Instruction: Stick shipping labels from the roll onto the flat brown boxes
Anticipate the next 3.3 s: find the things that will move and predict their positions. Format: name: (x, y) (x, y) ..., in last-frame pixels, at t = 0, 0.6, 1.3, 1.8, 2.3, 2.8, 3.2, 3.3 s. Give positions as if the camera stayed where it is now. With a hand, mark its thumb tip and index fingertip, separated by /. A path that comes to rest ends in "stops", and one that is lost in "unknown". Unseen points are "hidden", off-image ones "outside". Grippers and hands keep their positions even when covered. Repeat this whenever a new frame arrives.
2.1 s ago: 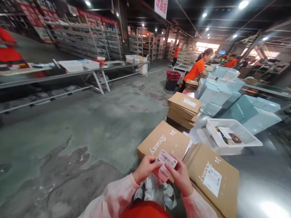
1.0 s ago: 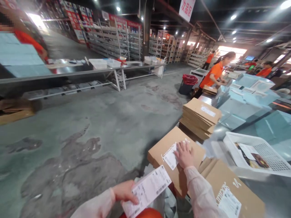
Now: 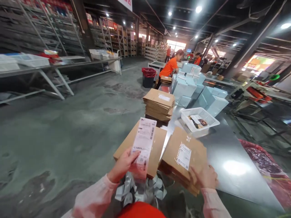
strip of shipping labels: (143, 147) (140, 168) (115, 181) (129, 147) (149, 157) (141, 168) (132, 169) (124, 183)
flat brown box with script logo: (164, 151) (185, 158) (185, 158) (185, 158) hidden hidden hidden hidden
flat brown box with script logo: (139, 147) (139, 147) (139, 147) (146, 146) (184, 158) stops
left hand: (143, 151)/(145, 150) (142, 158)/(140, 164) (110, 193)/(116, 193) (132, 137)/(132, 137) (148, 162)/(151, 158) (140, 158)/(134, 166) (126, 182)/(131, 180) (118, 193)/(125, 191)

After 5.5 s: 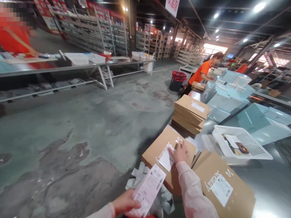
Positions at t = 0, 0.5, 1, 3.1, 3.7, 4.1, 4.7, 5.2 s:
strip of shipping labels: (146, 193) (156, 155) (183, 167) (172, 157) (169, 177) (165, 169) (150, 164) (160, 155)
flat brown box with script logo: (168, 157) (173, 158) (222, 198) hidden hidden hidden hidden hidden
flat brown box with script logo: hidden hidden (175, 163) hidden (226, 198) stops
flat brown box with script logo: hidden hidden hidden (173, 157) (173, 157) (173, 157) (173, 157) (181, 159)
left hand: (141, 205)/(145, 203) (159, 146)/(159, 145) (186, 171)/(183, 166) (175, 158)/(176, 160) (172, 172)/(169, 174) (163, 181)/(163, 175) (147, 169)/(148, 168) (163, 149)/(160, 147)

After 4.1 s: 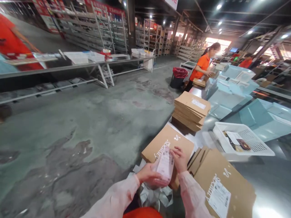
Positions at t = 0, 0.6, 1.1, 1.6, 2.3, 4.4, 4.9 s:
strip of shipping labels: (164, 166) (148, 160) (159, 152) (178, 185) (158, 172) (154, 150) (194, 177)
flat brown box with script logo: (167, 151) (167, 151) (179, 156) (227, 199) (227, 199) (227, 199) hidden
flat brown box with block print: hidden hidden hidden (168, 152) (168, 152) (171, 158) (231, 203)
left hand: (161, 177)/(162, 171) (145, 165)/(147, 164) (161, 146)/(159, 144) (160, 191)/(163, 189) (162, 164)/(156, 170) (154, 145)/(154, 144) (203, 163)/(203, 170)
right hand: (170, 149)/(170, 151) (154, 175)/(153, 162) (182, 171)/(183, 168) unknown

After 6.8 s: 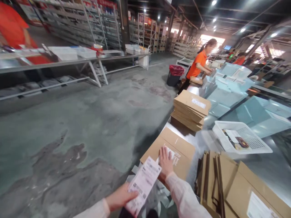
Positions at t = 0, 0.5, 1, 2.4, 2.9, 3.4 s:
strip of shipping labels: (143, 185) (158, 154) (182, 182) (152, 154) (172, 158) (164, 182)
flat brown box with block print: (169, 155) (176, 164) (260, 213) (260, 213) (260, 213) hidden
flat brown box with block print: hidden hidden (172, 162) (172, 160) (231, 189) outside
left hand: (139, 193)/(143, 196) (163, 151)/(161, 149) (181, 186)/(178, 181) (155, 151)/(154, 155) (173, 165)/(170, 163) (168, 177)/(165, 175)
right hand: (153, 164)/(157, 151) (185, 180)/(186, 175) (215, 201)/(213, 188) (171, 181)/(175, 174) outside (164, 185)/(162, 179)

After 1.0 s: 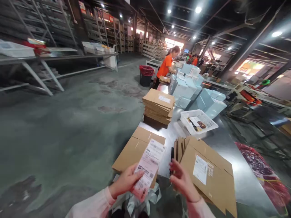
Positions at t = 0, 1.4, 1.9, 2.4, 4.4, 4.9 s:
strip of shipping labels: (148, 168) (124, 154) (138, 150) (133, 175) (138, 158) (133, 177)
flat brown box with block print: (138, 154) (142, 153) (189, 159) (201, 169) hidden hidden
flat brown box with block print: hidden hidden (142, 155) (142, 155) (201, 169) (190, 162)
left hand: (144, 171)/(146, 168) (126, 150)/(127, 154) (137, 156)/(138, 155) (136, 169)/(135, 168) (135, 162)/(138, 161) (130, 167)/(125, 176)
right hand: (175, 172)/(176, 164) (146, 172)/(150, 164) (207, 176)/(211, 174) (132, 177)/(132, 173) (203, 173)/(209, 168) (132, 169)/(132, 167)

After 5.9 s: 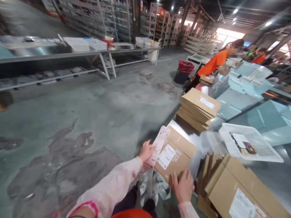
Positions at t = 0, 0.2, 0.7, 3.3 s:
strip of shipping labels: (157, 147) (160, 145) (177, 166) (165, 149)
flat brown box with block print: (173, 156) (173, 158) hidden outside
flat brown box with block print: hidden hidden (174, 161) (221, 180)
left hand: (156, 146)/(157, 148) (159, 144)/(160, 144) (176, 171)/(174, 168) (168, 150)/(166, 151)
right hand: (173, 174)/(179, 168) (177, 173)/(184, 171) unknown

